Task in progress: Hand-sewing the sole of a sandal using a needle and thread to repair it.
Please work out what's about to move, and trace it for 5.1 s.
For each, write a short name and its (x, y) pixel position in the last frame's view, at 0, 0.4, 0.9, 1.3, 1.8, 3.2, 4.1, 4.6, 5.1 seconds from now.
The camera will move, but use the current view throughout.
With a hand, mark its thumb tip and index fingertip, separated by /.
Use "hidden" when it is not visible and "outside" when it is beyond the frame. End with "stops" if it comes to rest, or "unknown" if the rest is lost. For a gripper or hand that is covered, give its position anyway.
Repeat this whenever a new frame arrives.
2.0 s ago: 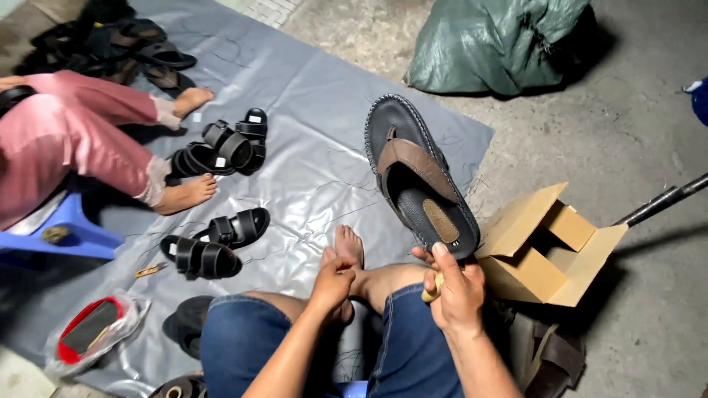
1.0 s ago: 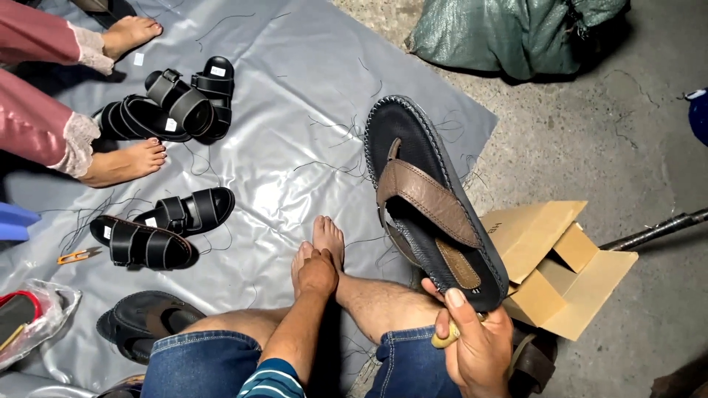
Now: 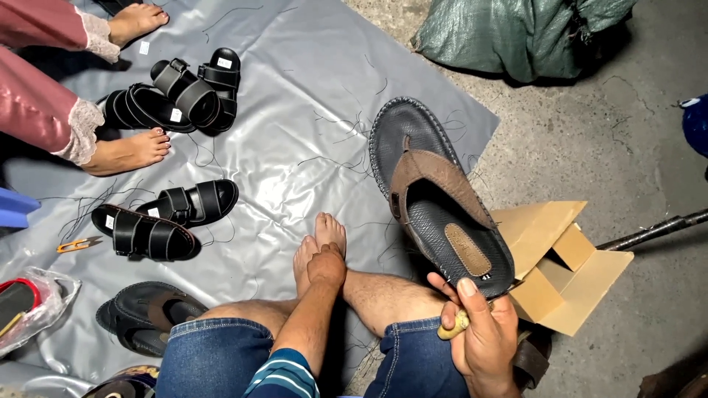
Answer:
black flip-flop with brown strap: (439, 199) (440, 200) (438, 200) (436, 201) (433, 201) (417, 205) (413, 206) stops
sewing awl with yellowish wooden handle: (458, 324) (458, 325) (457, 324) (456, 325) (454, 324) (445, 327) (441, 326) stops
left hand: (336, 243)/(335, 225) (333, 257)/(327, 246) (337, 256)/(330, 256) (337, 256)/(330, 252) (341, 253)/(331, 250) (330, 257)/(329, 253) (337, 255)/(329, 253) stops
right hand: (466, 282)/(459, 268) (467, 282)/(461, 263) (467, 282)/(459, 264) (465, 283)/(458, 264) (461, 283)/(451, 273) (449, 283)/(439, 278) (444, 281)/(434, 274) stops

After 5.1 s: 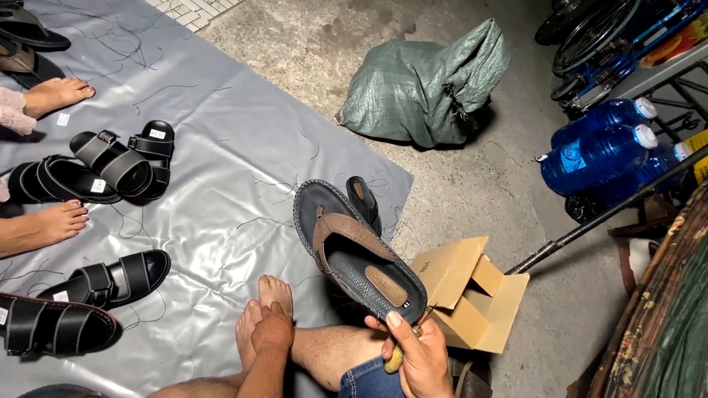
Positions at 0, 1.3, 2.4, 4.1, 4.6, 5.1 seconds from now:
black flip-flop with brown strap: (357, 255) (355, 257) (354, 258) outside outside hidden
sewing awl with yellowish wooden handle: (396, 358) (394, 359) (395, 360) outside hidden hidden
left hand: (287, 315)/(277, 312) (288, 314)/(280, 311) (293, 320)/(260, 302) outside (293, 307)/(285, 296) (316, 283)/(315, 270)
right hand: (392, 314)/(383, 309) (387, 312)/(383, 305) (385, 315)/(385, 307) outside outside outside

